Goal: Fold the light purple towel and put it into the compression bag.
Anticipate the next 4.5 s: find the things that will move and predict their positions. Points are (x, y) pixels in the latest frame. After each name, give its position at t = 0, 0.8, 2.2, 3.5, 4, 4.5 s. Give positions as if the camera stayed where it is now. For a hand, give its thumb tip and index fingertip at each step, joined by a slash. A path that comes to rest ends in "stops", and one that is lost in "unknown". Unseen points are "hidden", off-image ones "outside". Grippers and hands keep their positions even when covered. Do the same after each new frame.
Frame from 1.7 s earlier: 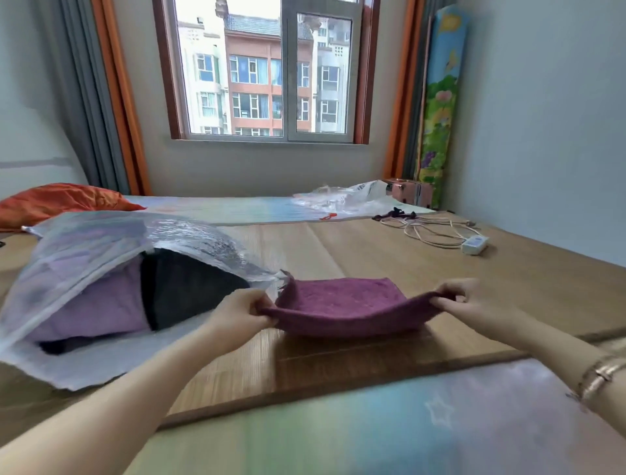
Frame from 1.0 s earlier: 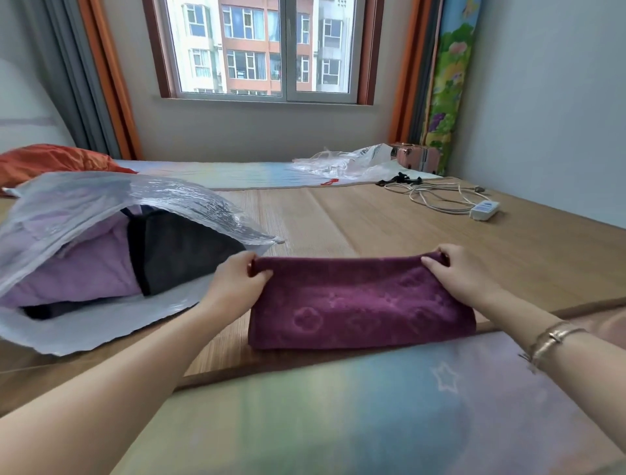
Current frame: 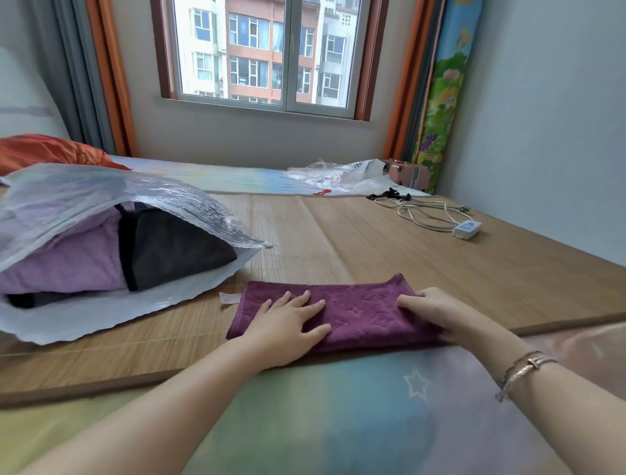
purple towel: (342, 315) (264, 318) (134, 346) (68, 278) (63, 250) (46, 232)
clear plastic compression bag: (115, 243) (115, 243) (115, 243) (107, 236) (106, 237) (100, 237)
left hand: (329, 324)/(326, 294) (193, 316)/(208, 304) (94, 317)/(89, 294) outside outside outside
right hand: (397, 302)/(401, 313) (247, 260)/(254, 244) (128, 316)/(105, 280) (81, 258)/(107, 261) (9, 298)/(2, 253) (20, 281)/(27, 258)

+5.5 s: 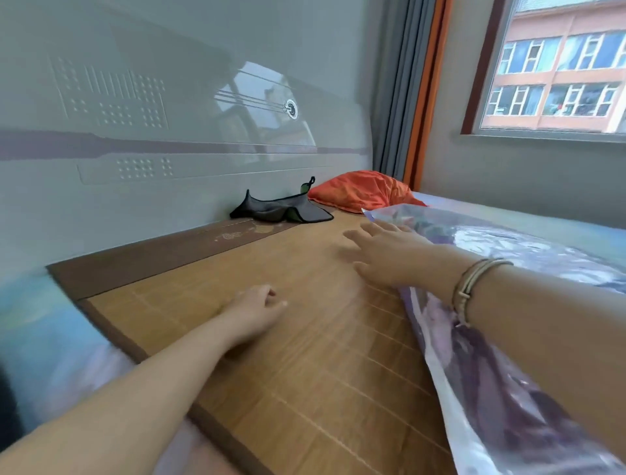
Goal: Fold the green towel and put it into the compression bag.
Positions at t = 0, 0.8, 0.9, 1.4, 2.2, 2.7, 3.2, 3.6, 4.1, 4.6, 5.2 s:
green and gray towel: (284, 208) (284, 208) (284, 208) (287, 216) (278, 270) (256, 261) (260, 239) (250, 273) (271, 298) (274, 291) (237, 287)
left hand: (288, 301)/(280, 295) (267, 263)/(252, 242) (267, 265)/(252, 242) (271, 259)/(244, 238) (201, 295)/(194, 288) (138, 307)/(160, 293) (141, 263)/(142, 259) (180, 234)/(180, 235) (223, 247)/(218, 232) (228, 303)/(223, 276) (187, 273)/(184, 308)
right hand: (352, 259)/(343, 229) (291, 221)/(287, 221) (290, 219)/(284, 223) (297, 213)/(292, 218) (300, 309)/(319, 317) (319, 321)/(300, 314) (319, 289)/(320, 284) (337, 274)/(340, 282) (331, 271)/(351, 276) (339, 290)/(345, 289) (227, 243)/(240, 254)

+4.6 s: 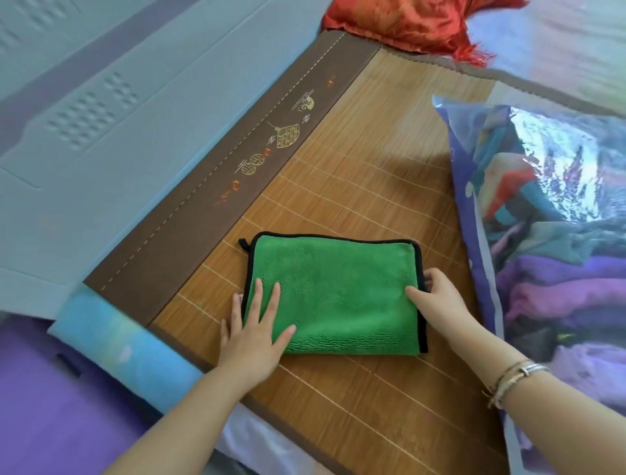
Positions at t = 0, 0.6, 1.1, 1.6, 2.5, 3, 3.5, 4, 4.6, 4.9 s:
green and gray towel: (335, 296) (293, 302) (307, 310) outside hidden hidden outside outside outside outside
clear plastic compression bag: (553, 260) (553, 260) (553, 260) (553, 260) (553, 260) (553, 260) outside outside outside outside
left hand: (294, 321)/(275, 280) (240, 295)/(246, 310) (292, 325)/(278, 305) (455, 396)/(505, 410) unknown
right hand: (406, 287)/(411, 279) (278, 273)/(289, 259) (345, 359)/(314, 326) (571, 410)/(542, 317) unknown

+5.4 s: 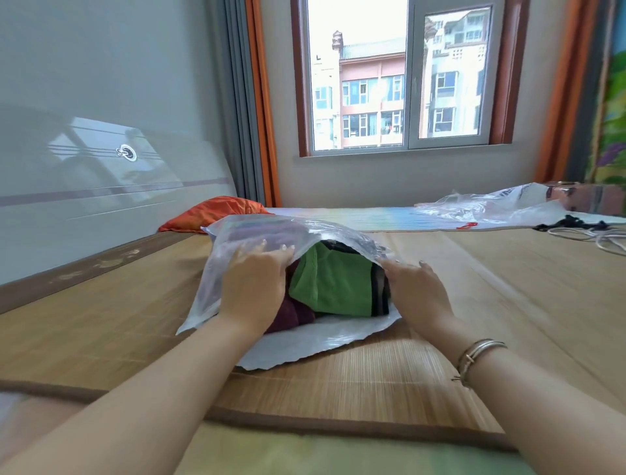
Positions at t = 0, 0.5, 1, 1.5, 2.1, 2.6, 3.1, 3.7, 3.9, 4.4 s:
clear plastic compression bag: (303, 279) (278, 302) (276, 338) (279, 345) (272, 349) (267, 336) (262, 338) (256, 336) stops
left hand: (278, 263)/(292, 245) (204, 370)/(242, 348) (309, 395)/(304, 388) (432, 375)/(452, 415) (439, 383)/(444, 407) (345, 374)/(344, 396) (279, 391)/(279, 409) (293, 416)/(293, 392) (310, 417)/(321, 380) (319, 426)/(324, 401)
right hand: (397, 279)/(377, 253) (403, 371)/(375, 362) (446, 318)/(457, 334) (431, 359)/(447, 387) (429, 379)/(453, 409) (444, 384)/(463, 396) (386, 352)/(410, 339) (361, 382)/(364, 393) (361, 384)/(367, 398) (362, 406)/(364, 393)

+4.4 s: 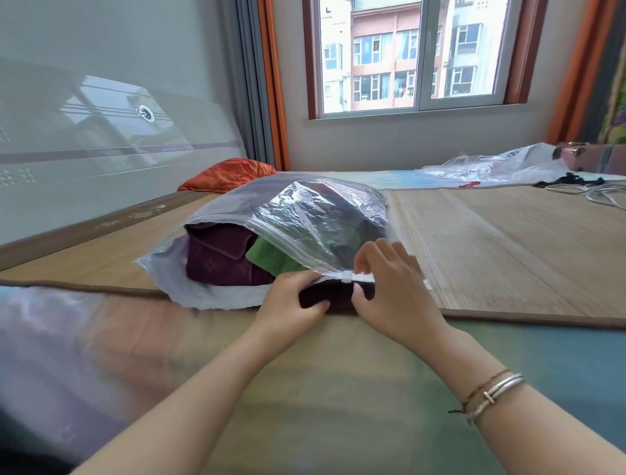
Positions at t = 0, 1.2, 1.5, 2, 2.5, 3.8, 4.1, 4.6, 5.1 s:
clear plastic compression bag: (284, 238) (289, 236) (298, 238) (312, 238) (316, 235) (325, 236) (322, 237) (318, 235) (244, 223)
left hand: (329, 304)/(333, 288) (332, 270)/(325, 279) (274, 272)/(265, 280) (293, 276)/(291, 286) (223, 277)/(210, 286) (156, 289)/(167, 312) (179, 285)/(200, 318) (291, 273)/(288, 276) (183, 254)/(194, 256)
right hand: (360, 287)/(361, 275) (363, 274)/(376, 280) (387, 267)/(400, 281) (291, 272)/(296, 282) (314, 277)/(324, 280) (247, 273)/(249, 305) (258, 265)/(262, 299) (452, 250)/(468, 267) (285, 241)/(280, 241)

